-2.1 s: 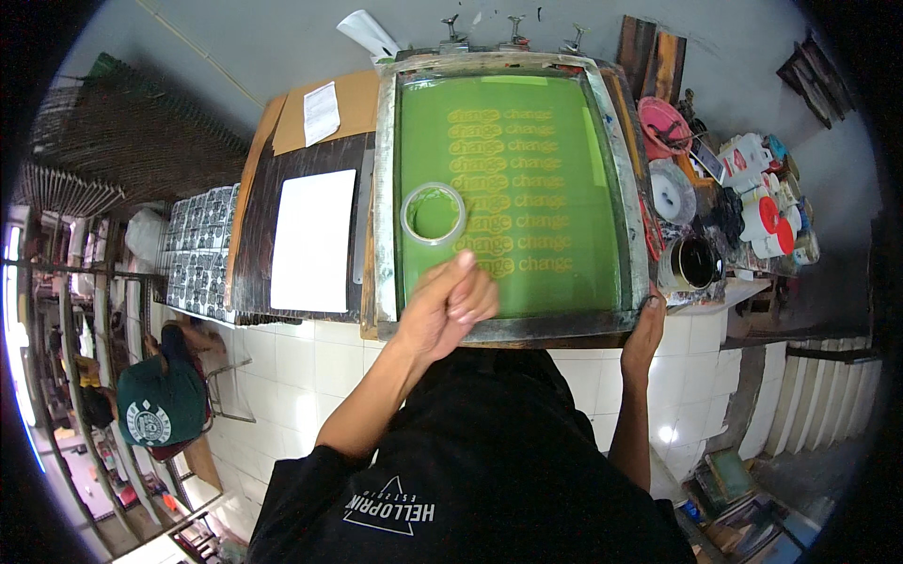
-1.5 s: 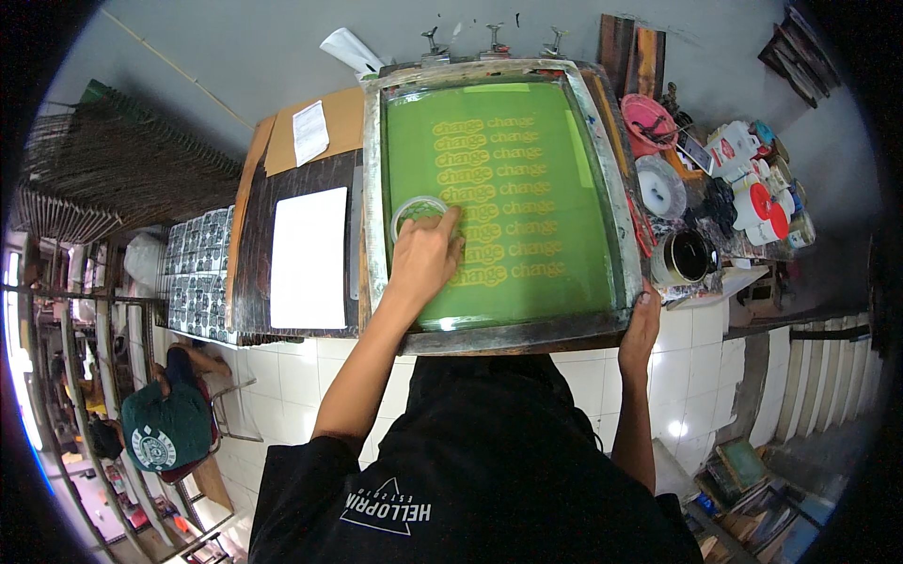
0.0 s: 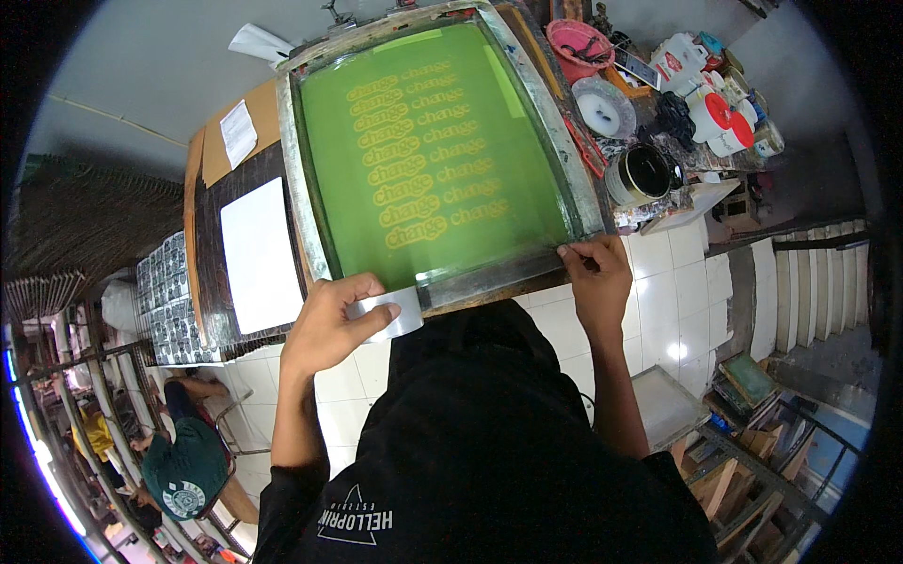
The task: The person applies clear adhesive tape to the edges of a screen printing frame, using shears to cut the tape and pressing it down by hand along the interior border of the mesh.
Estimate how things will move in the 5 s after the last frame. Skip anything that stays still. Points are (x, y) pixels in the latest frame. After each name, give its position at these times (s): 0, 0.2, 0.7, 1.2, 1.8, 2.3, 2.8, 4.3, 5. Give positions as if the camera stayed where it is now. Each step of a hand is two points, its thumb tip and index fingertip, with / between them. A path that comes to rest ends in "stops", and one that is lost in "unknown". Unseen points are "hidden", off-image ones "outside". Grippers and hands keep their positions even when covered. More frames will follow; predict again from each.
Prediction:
roll of clear tape: (388, 314) (385, 319) (343, 319) (347, 325) (360, 320) hidden hidden (519, 175) (388, 204)
red-handled shears: (586, 147) (586, 147) (586, 147) (542, 221) (472, 331) (423, 337) (418, 337) (633, 202) (598, 169)
strip of clear tape: (491, 276) (489, 278) (479, 281) (472, 285) (476, 284) (487, 281) (489, 278) (484, 272) (484, 272)
left hand: (394, 310)/(382, 306) (382, 321)/(376, 318) (363, 332)/(349, 290) (364, 353)/(360, 294) (364, 343)/(360, 300) (378, 328)/(358, 304) (382, 329)/(360, 307) (545, 178)/(529, 155) (389, 206)/(410, 181)
right hand: (565, 252)/(572, 251) (570, 250)/(595, 229) (598, 164)/(606, 159) (586, 127)/(599, 115) (469, 346)/(482, 326) (425, 351)/(444, 340) (417, 352)/(438, 339) (609, 199)/(614, 202) (566, 170)/(577, 167)

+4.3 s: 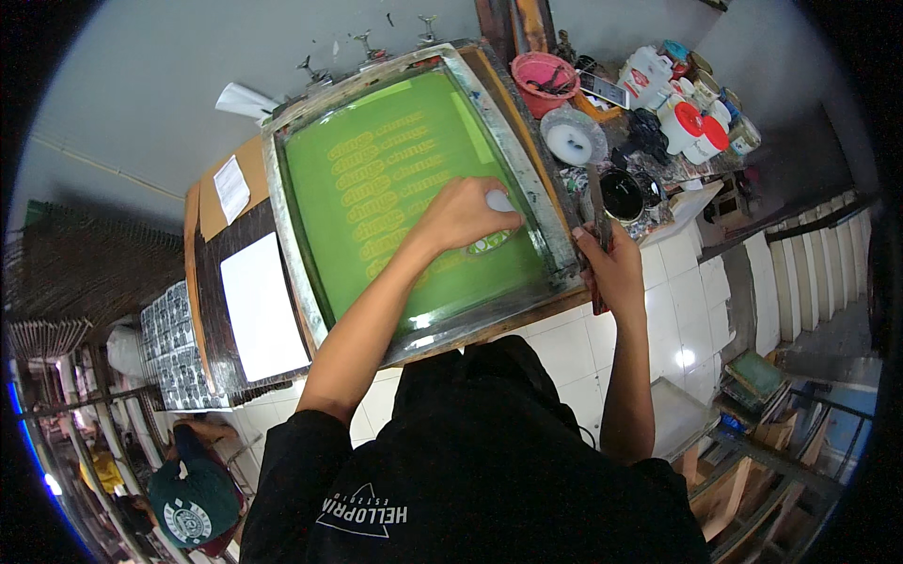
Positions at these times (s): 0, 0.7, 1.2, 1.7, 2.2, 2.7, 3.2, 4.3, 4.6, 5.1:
roll of clear tape: (491, 221) (372, 264) (352, 283) (350, 288) (349, 293) (348, 298) (345, 307) (437, 123) (550, 56) (554, 69)
red-handled shears: (601, 233) (570, 204) (417, 304) (398, 309) (435, 316) (588, 164) (568, 51) hidden hidden hidden
strip of clear tape: hidden (469, 229) (432, 239) (438, 246) hidden hidden hidden hidden hidden hidden
left hand: (516, 222)/(500, 199) (372, 264)/(390, 238) (350, 291)/(349, 272) (362, 289)/(351, 279) (360, 290)/(349, 278) (351, 295)/(341, 278) (349, 301)/(340, 280) (440, 129)/(435, 87) (541, 63)/(541, 30) (509, 264)/(510, 213)
right hand: (579, 233)/(586, 234) (539, 208)/(551, 202) (416, 328)/(425, 303) (395, 332)/(406, 315) (433, 339)/(448, 319) (590, 154)/(584, 143) (560, 41)/(592, 42) (507, 296)/(507, 280) (544, 323)/(545, 304) (516, 272)/(505, 248)

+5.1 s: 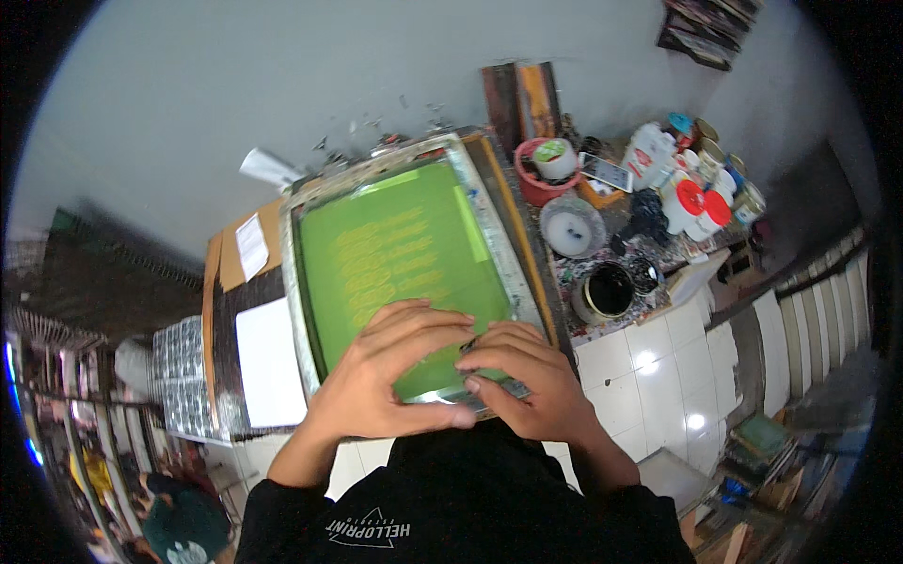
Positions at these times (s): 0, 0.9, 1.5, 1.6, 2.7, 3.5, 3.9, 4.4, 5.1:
strip of clear tape: hidden (463, 359) (372, 236) (368, 220) (368, 179) (372, 176) (363, 180) stops
left hand: (464, 386)/(470, 340) (405, 416)/(403, 409) (300, 262)/(302, 259) (301, 244)/(305, 244) (316, 199)/(316, 212) (311, 187)/(307, 196) (326, 200)/(330, 176) (322, 210)/(327, 176) (309, 238)/(302, 208)
right hand: (477, 385)/(468, 366) (537, 300)/(531, 291) (465, 196)/(467, 192) (453, 180)/(456, 177) (430, 150)/(443, 153) (430, 141)/(441, 139) (411, 165)/(409, 150) (401, 178)/(386, 147) (443, 236)/(454, 218)

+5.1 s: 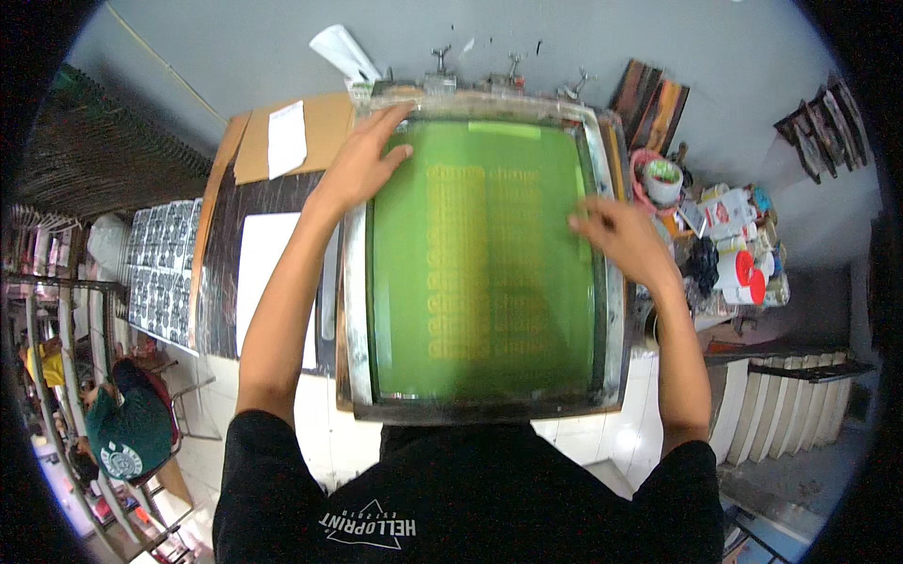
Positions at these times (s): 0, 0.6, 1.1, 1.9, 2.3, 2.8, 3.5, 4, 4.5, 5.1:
screen printing frame with green mesh: (483, 259) (483, 259) (483, 259) (483, 259) (483, 259) (483, 259) (483, 259) (483, 259) (487, 250) (502, 232)
strip of clear tape: (494, 407) (504, 402) (514, 409) (493, 400) (491, 400) (492, 401) (477, 402) (493, 398) (490, 395) (498, 374)
strip of clear tape: (494, 110) (494, 110) (494, 110) (494, 110) (494, 110) (494, 110) (494, 110) (494, 110) (491, 108) (510, 95)
left hand: (403, 155)/(406, 114) (432, 398)/(426, 396) (425, 394)/(426, 392) (413, 397)/(404, 392) (410, 397)/(397, 384) (430, 441)/(442, 410) (433, 415)/(445, 390) (422, 415)/(418, 389) (382, 302)/(345, 262) (390, 273)/(353, 226)
right hand: (575, 226)/(583, 208) (587, 387)/(588, 386) (597, 403)/(598, 403) (568, 390)/(578, 374) (568, 391)/(581, 370) (547, 419)/(541, 400) (501, 409)/(501, 382) (556, 407)/(573, 379) (594, 313)/(618, 292) (606, 299)/(624, 288)

